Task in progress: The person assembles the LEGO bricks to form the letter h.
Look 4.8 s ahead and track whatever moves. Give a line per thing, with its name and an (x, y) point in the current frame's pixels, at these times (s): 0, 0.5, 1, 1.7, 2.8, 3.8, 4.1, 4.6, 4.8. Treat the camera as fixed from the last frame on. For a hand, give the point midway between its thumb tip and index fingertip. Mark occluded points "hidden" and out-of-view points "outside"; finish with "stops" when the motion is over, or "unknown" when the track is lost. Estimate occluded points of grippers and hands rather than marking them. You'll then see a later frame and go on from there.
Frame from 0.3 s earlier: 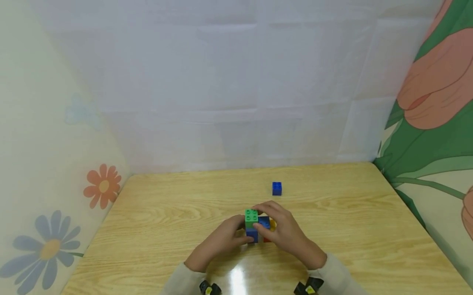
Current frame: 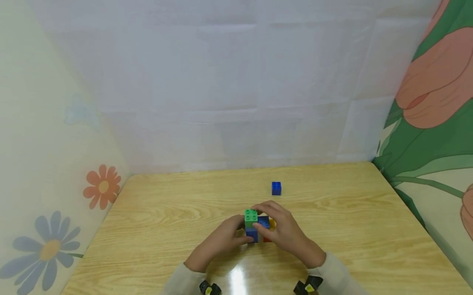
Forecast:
right hand: (237, 215) (237, 215) (237, 215) (239, 213) (267, 188) (264, 187) stops

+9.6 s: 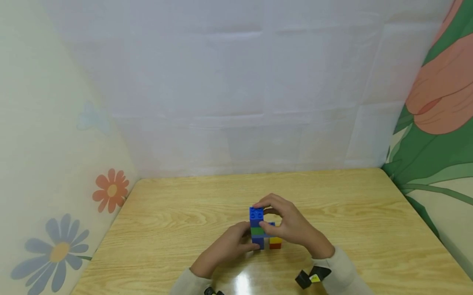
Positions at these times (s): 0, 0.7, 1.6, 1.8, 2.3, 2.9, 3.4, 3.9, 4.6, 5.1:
green square LEGO brick: (256, 231) (256, 231) (256, 231) (256, 231) (256, 231) (256, 231) (256, 231) (258, 227) (261, 202) (259, 205)
dark blue square LEGO brick: (256, 216) (257, 217) (257, 216) (258, 216) (259, 213) (258, 214) (258, 214) (257, 211) (260, 189) (258, 195)
blue, yellow and red LEGO arch assembly: (266, 238) (266, 238) (266, 238) (266, 238) (266, 238) (266, 238) (266, 238) (266, 235) (270, 223) (269, 223)
left hand: (246, 234) (246, 234) (247, 234) (247, 235) (247, 235) (234, 230) (233, 235) (236, 234) (241, 217) (242, 216)
right hand: (241, 214) (242, 214) (242, 215) (242, 215) (243, 213) (258, 212) (264, 232) (261, 233) (261, 215) (259, 213)

